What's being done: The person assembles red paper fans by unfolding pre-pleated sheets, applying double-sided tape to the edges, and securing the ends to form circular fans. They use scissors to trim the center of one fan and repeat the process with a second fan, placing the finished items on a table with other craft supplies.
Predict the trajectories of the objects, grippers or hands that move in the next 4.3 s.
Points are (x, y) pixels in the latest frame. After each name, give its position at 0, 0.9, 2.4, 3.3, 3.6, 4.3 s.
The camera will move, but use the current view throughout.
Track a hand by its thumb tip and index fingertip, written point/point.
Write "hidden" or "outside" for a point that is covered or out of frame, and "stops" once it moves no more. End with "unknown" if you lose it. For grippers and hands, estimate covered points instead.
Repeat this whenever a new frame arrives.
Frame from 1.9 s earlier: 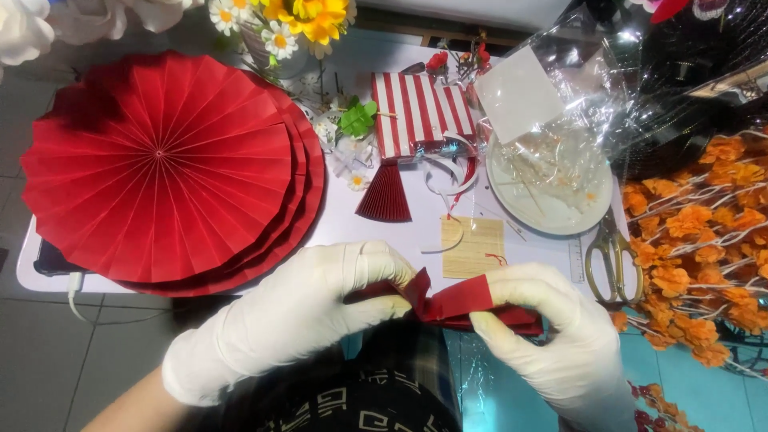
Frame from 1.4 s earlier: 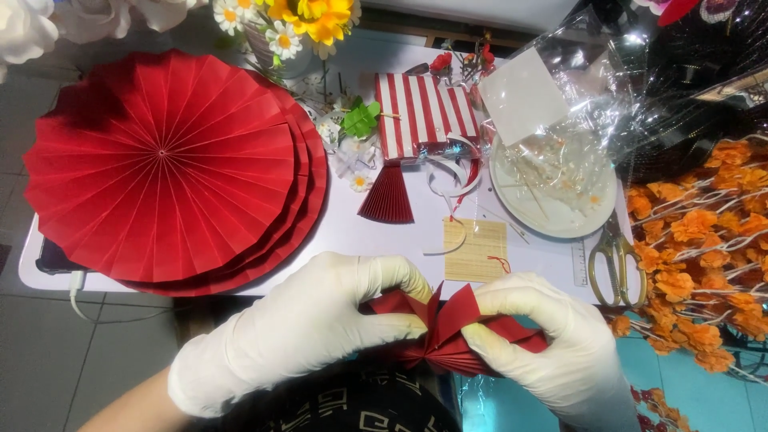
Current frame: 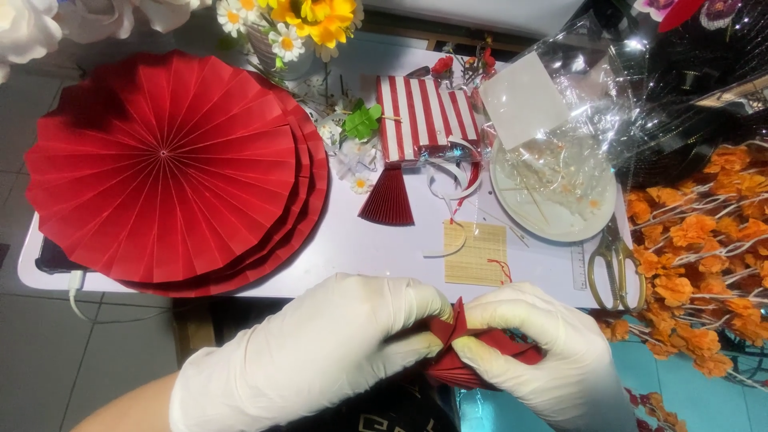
round red pleated paper fan: (456, 348) (453, 321) (413, 297) (414, 272) (407, 284) (425, 277)
left hand: (444, 348)/(444, 339) (439, 338)/(436, 340) (309, 323)/(353, 313) (449, 277)/(444, 286) (437, 285)/(440, 290) (329, 261)/(293, 181)
right hand: (461, 341)/(464, 325) (438, 327)/(452, 326) (527, 283)/(532, 266) (473, 307)/(489, 274) (468, 300)/(471, 292) (490, 286)/(492, 276)

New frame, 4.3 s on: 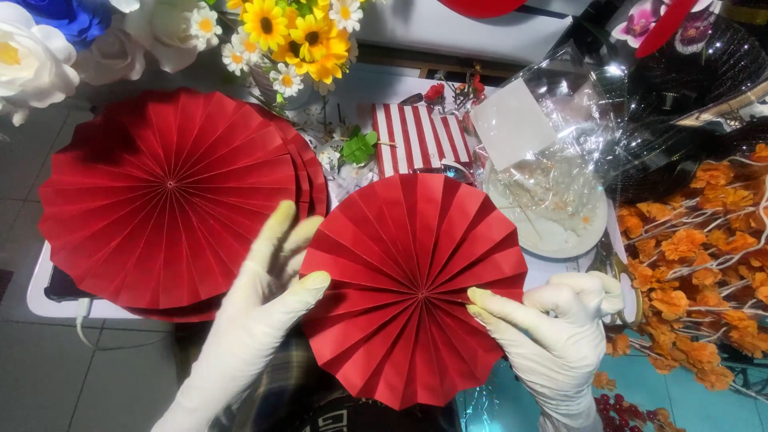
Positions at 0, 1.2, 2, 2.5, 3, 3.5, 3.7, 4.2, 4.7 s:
round red pleated paper fan: (416, 290) (408, 306) (381, 284) (380, 288) (368, 271) (377, 278) (384, 286) (377, 275) (397, 277)
left hand: (323, 277)/(289, 203) (354, 294)/(353, 258) (350, 283)/(343, 244) (343, 273)/(334, 237) (334, 269)/(322, 231) (340, 270)/(324, 232) (339, 268)/(321, 229) (336, 275)/(315, 235) (337, 303)/(315, 261)
right hand: (480, 299)/(481, 288) (471, 293)/(496, 265) (469, 282)/(516, 234) (482, 295)/(535, 240) (498, 301)/(561, 234) (468, 279)/(538, 205) (468, 291)/(537, 216) (487, 307)/(553, 228) (440, 283)/(514, 205)

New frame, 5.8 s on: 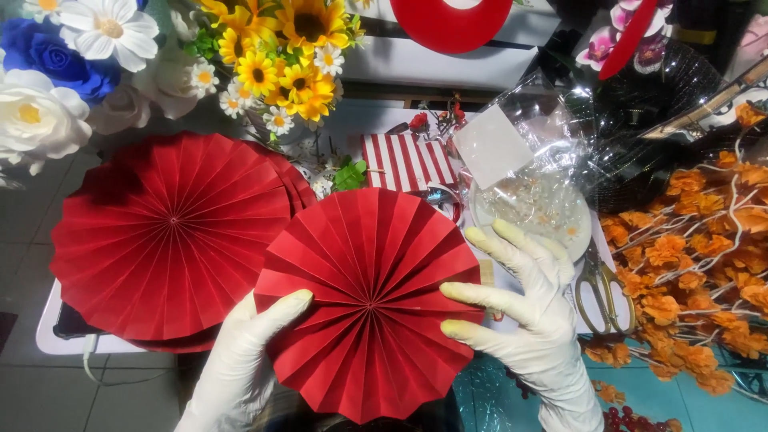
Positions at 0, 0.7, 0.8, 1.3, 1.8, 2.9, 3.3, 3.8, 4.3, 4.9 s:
round red pleated paper fan: (370, 304) (367, 299) (365, 297) (367, 303) (376, 302) (385, 274) (386, 277) (384, 272) (418, 252) (406, 262)
left hand: (318, 290)/(324, 262) (305, 290)/(315, 264) (325, 289)/(332, 262) (307, 294)/(317, 267) (315, 289)/(327, 262) (423, 283)/(442, 286) (431, 277)/(455, 279) (414, 309)/(445, 298) (366, 337)/(361, 272) (396, 307)/(384, 272)
right hand: (460, 311)/(464, 275) (447, 308)/(452, 270) (462, 324)/(467, 284) (455, 316)/(462, 280) (460, 328)/(467, 289) (455, 297)/(456, 294) (454, 302)/(451, 299) (440, 308)/(446, 309) (469, 312)/(484, 306) (624, 302)/(631, 288)

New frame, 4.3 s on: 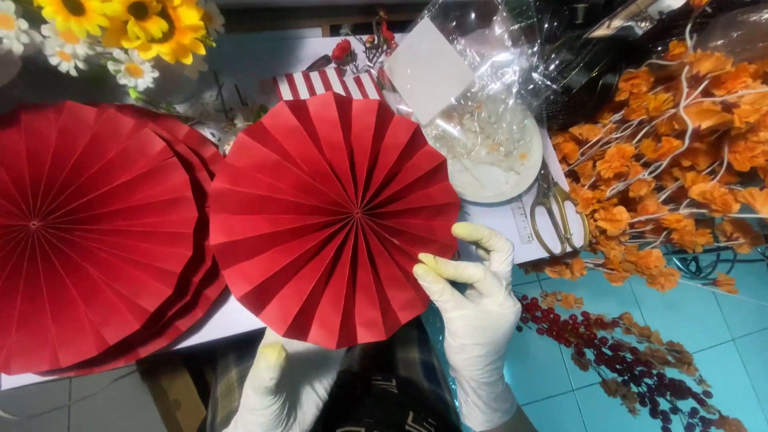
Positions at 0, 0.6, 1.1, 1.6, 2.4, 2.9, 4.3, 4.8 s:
round red pleated paper fan: (343, 217) (340, 226) (331, 224) (285, 224) (277, 231) (279, 233) (290, 233) (293, 234)
gold-handled scissors: (551, 203) (555, 199) (549, 243) (563, 312) (430, 296) (430, 301) (432, 302) (440, 301)
left hand: (285, 336)/(278, 253) (333, 282)/(317, 242) (313, 278)/(293, 240) (250, 294)/(257, 239) (236, 316)/(233, 261) (231, 317)/(245, 265) (252, 318)/(243, 267) (247, 316)/(246, 265)
right hand: (415, 272)/(429, 263) (576, 225)/(583, 209) (552, 291)/(560, 276) (539, 308)/(531, 347) (443, 331)/(472, 313) (443, 336)/(467, 316) (449, 339)/(461, 311) (453, 344)/(466, 308)

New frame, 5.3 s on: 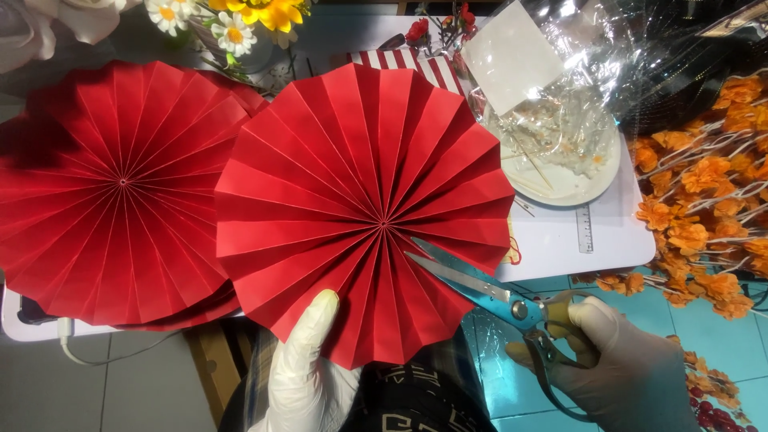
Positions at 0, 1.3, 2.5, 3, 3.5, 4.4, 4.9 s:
round red pleated paper fan: (372, 218) (388, 221) (378, 221) (104, 203) (112, 202) (102, 220) (102, 220)
small dark red pleated paper fan: hidden hidden hidden (386, 202) (386, 202) (386, 202) (427, 240)
gold-handled scissors: (518, 310) (530, 312) hidden hidden (648, 263) (642, 248) (642, 248)
left hand: (329, 298)/(319, 243) (340, 298)/(332, 243) (328, 258)/(338, 224) outside outside (256, 299)/(206, 266) (376, 299)/(337, 228)
right hand: (513, 353)/(540, 321) (519, 356)/(556, 336) unknown

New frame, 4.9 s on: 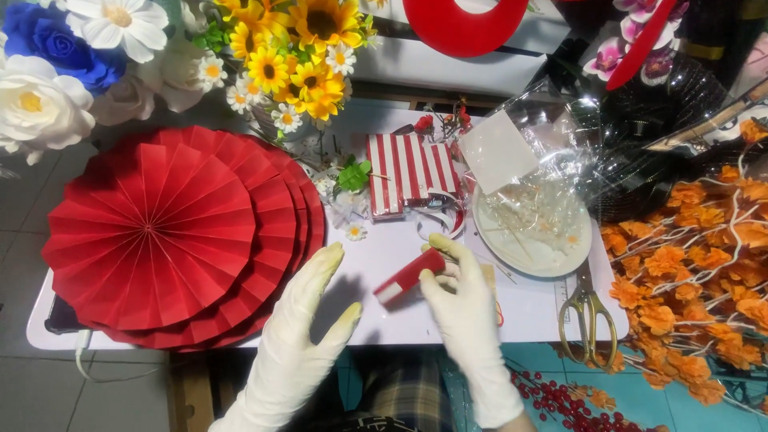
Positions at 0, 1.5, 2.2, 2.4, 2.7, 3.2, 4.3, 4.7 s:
small dark red pleated paper fan: (409, 277) (388, 240) (410, 281) (404, 281) (397, 275) (406, 256) (422, 241) (395, 237)
left hand: (361, 314)/(337, 251) (371, 279)/(367, 275) (396, 307)/(376, 283) (391, 309)/(370, 284) (384, 303)/(364, 278) (396, 288)/(384, 253) (376, 271)/(391, 280) (378, 272)/(382, 283)
right hand: (421, 278)/(432, 238) (426, 291)/(419, 270) (486, 283)/(474, 223) (448, 268)/(456, 250) (542, 232)/(544, 226) (440, 314)/(449, 272) (456, 268)/(459, 276) (419, 287)/(429, 268)

